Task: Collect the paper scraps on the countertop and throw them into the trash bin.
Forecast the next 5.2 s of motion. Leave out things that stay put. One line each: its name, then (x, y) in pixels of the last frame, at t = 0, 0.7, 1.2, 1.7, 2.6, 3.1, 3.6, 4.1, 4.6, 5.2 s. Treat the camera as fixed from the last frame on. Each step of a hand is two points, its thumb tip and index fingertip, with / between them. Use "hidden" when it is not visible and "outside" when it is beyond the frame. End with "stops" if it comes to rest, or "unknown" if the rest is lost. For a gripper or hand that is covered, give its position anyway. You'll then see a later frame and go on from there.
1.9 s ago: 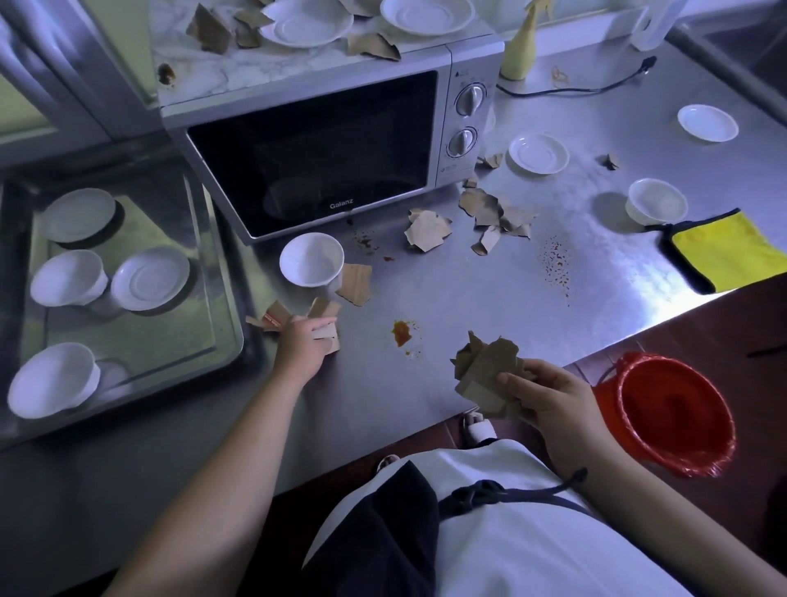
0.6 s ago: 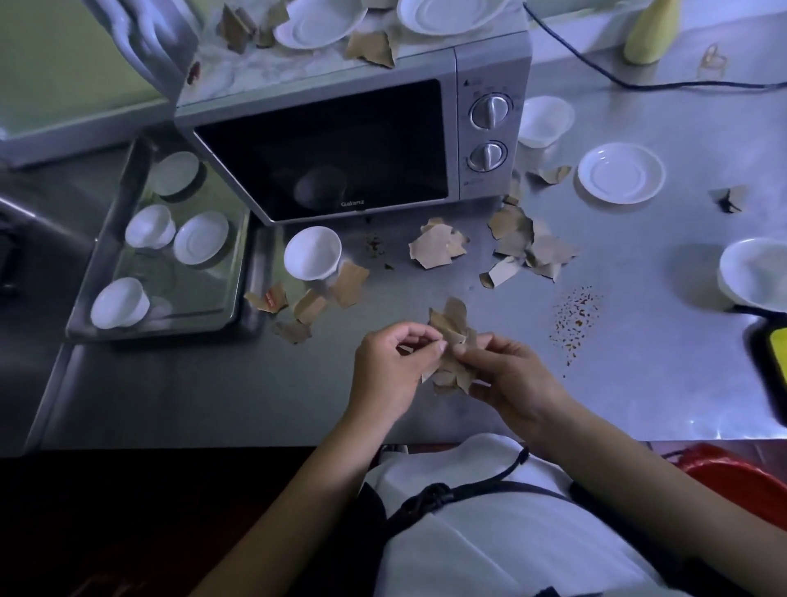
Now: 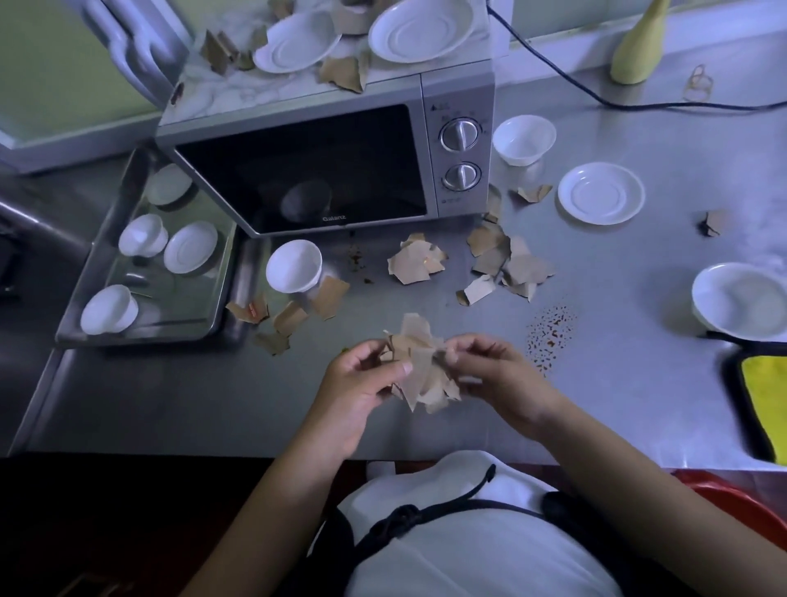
bunch of brown paper scraps: (418, 363) (396, 359) (398, 360) (380, 364) (379, 371) (394, 374) (394, 391) (367, 377) (339, 376) (330, 369)
angular brown paper scrap: (528, 268) (517, 269) (502, 309) (392, 355) hidden hidden hidden hidden hidden hidden
folded paper scrap: hidden hidden hidden (518, 295) (518, 295) (518, 295) (522, 299) (499, 298) (460, 286) (433, 334)
pale rectangular paper scrap: (477, 291) (477, 291) (477, 291) (477, 291) (477, 291) (477, 291) (477, 291) (477, 291) (467, 304) (468, 349)
left hand: (407, 370)/(406, 351) (386, 364)/(388, 348) (388, 363)/(387, 349) (375, 365)/(375, 352) (384, 386)/(381, 358) (395, 389)/(393, 361) (393, 406)/(388, 378) (368, 395)/(369, 370) (335, 392)/(339, 366) (329, 383)/(331, 358)
right hand: (441, 361)/(441, 357) (515, 273)/(512, 261) (496, 302)/(504, 309) (391, 356)/(390, 343) (397, 349)/(398, 328) (546, 292)/(554, 269) (520, 291)/(541, 283) (507, 294)/(510, 287) (464, 297)/(468, 300) (453, 325)/(449, 327)

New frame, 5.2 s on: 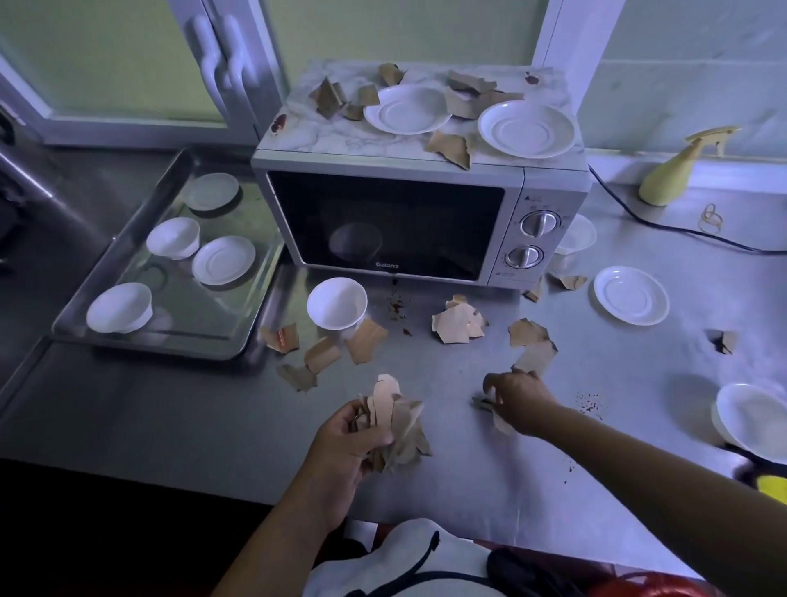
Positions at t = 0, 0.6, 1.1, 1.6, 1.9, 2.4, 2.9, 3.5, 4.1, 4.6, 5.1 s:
bunch of brown paper scraps: (393, 425) (408, 430) (384, 438) (403, 427) (417, 417) (441, 415) (420, 413) (402, 437) (419, 408) (508, 512) outside
folded paper scrap: (489, 404) (538, 330) (514, 342) (518, 346) (479, 400) (465, 413) hidden hidden hidden hidden hidden
long brown paper scrap: (535, 358) (535, 358) (535, 358) (535, 358) (535, 358) (535, 358) (535, 358) (539, 368) (416, 430) (509, 532) outside
left hand: (390, 440)/(395, 413) (413, 442)/(419, 418) (387, 446)/(390, 419) (407, 439)/(410, 412) (424, 426)/(423, 405) (448, 421)/(462, 395) (444, 399)/(434, 386) (408, 426)/(402, 408) (414, 423)/(417, 404) (499, 533)/(515, 504) outside
right hand: (494, 394)/(488, 395) (532, 333)/(543, 337) (513, 330)/(523, 337) (507, 334)/(519, 343) (476, 409)/(483, 397) (456, 422)/(477, 416) (466, 395)/(486, 368) (545, 347)/(553, 356) (431, 439)/(451, 434) (521, 540)/(555, 504) outside

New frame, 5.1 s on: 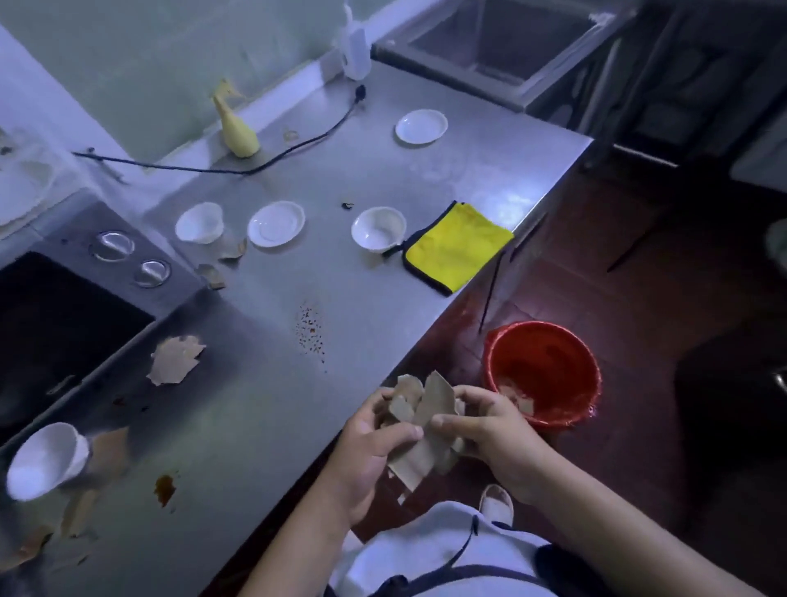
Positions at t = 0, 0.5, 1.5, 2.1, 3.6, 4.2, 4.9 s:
bunch of brown paper scraps: (422, 428) (483, 379) (527, 395) stops
long brown paper scrap: (425, 431) (595, 324) hidden hidden hidden hidden hidden
left hand: (422, 432)/(418, 399) (528, 356)/(520, 345) (534, 384)/(519, 373) (552, 352)/(559, 349) (281, 369)/(285, 360) (249, 270)/(245, 256) (222, 251)/(228, 255)
right hand: (426, 426)/(427, 407) (642, 366)/(633, 364) (597, 403)/(596, 397) (624, 351)/(616, 351) (348, 222)/(341, 217) (344, 201)/(337, 207) (337, 206)/(330, 199)

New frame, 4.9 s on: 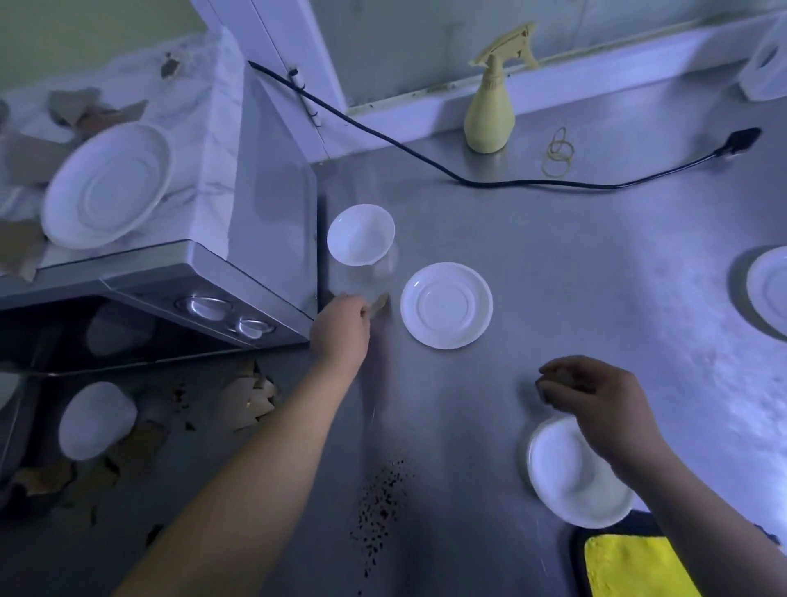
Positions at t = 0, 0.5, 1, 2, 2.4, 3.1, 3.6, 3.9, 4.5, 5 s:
small folded paper scrap: (545, 384) (387, 405) hidden hidden hidden hidden hidden hidden hidden hidden
bent brown paper scrap: (376, 305) (383, 429) (295, 495) (280, 581) outside outside outside outside outside outside
narrow brown paper scrap: (332, 317) (332, 317) (332, 317) (328, 310) (323, 432) outside outside hidden hidden hidden
left hand: (356, 310)/(360, 315) (372, 434)/(375, 421) (306, 515)/(294, 515) (274, 595)/(238, 579) outside outside outside outside outside outside
right hand: (542, 389)/(540, 378) (401, 396)/(385, 403) (314, 518)/(296, 527) (335, 339)/(338, 319) (323, 460)/(339, 471) outside outside outside outside outside

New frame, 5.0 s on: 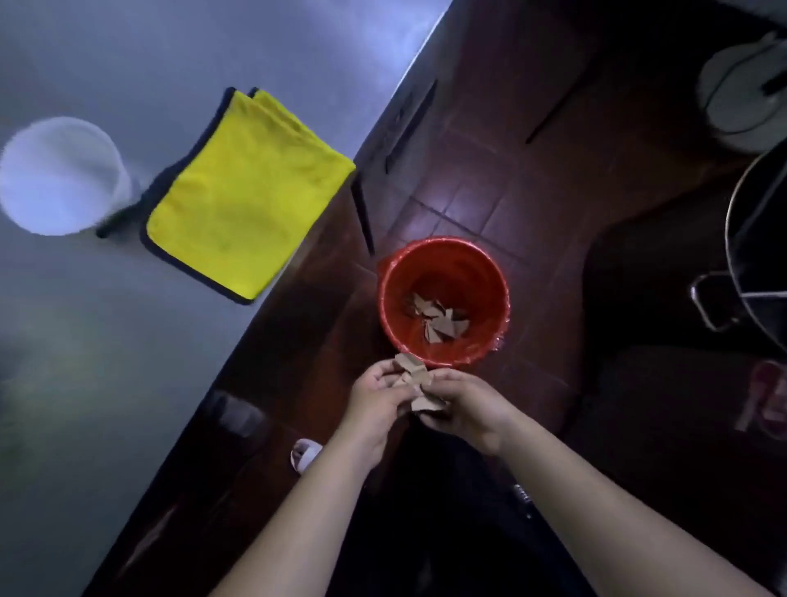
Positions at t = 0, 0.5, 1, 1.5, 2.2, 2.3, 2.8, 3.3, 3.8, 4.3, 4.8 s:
bent brown paper scrap: (418, 383) (452, 338) hidden hidden hidden hidden hidden hidden hidden hidden hidden
left hand: (418, 395)/(413, 369) (396, 374)/(394, 363) (377, 433)/(381, 418) outside outside outside outside outside outside outside outside
right hand: (421, 389)/(419, 381) (449, 340)/(449, 342) (430, 357)/(426, 355) outside outside outside outside outside outside outside outside

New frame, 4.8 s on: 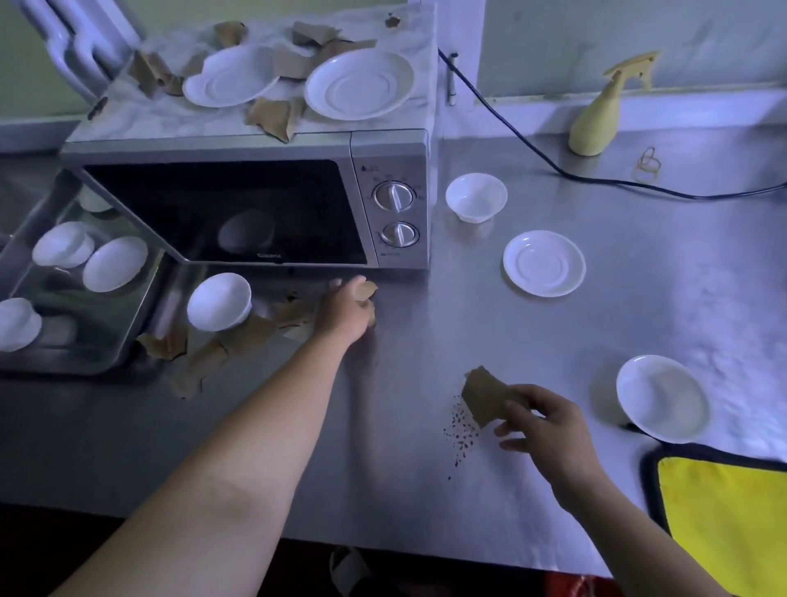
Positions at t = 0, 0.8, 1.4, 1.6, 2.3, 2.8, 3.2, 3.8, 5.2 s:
broad brown paper scrap: (484, 395) (471, 399) (365, 406) (364, 406) (489, 418) (446, 436) (391, 459) (334, 411) (149, 429)
small tan paper scrap: (366, 291) (362, 375) (349, 405) (363, 410) hidden hidden hidden hidden hidden
elongated brown paper scrap: (366, 314) (384, 390) (379, 387) (378, 386) (374, 383) (389, 396) (378, 442) hidden hidden
rectangular brown paper scrap: (207, 358) (207, 358) (207, 358) (207, 358) (207, 358) (207, 358) (207, 358) (207, 358) (199, 433)
left hand: (366, 303)/(364, 281) (369, 376)/(374, 375) (357, 430)/(352, 429) (368, 436)/(351, 422) (359, 383)/(338, 355) (363, 392)/(370, 389) (362, 433)/(387, 425) (221, 401)/(224, 392) (152, 443)/(153, 439)
right hand: (510, 408)/(497, 399) (494, 411)/(482, 398) (380, 427)/(367, 427) (379, 431)/(365, 435) (503, 426)/(497, 418) (452, 432)/(455, 430) (404, 438)/(398, 437) (356, 408)/(346, 406) (154, 434)/(154, 435)

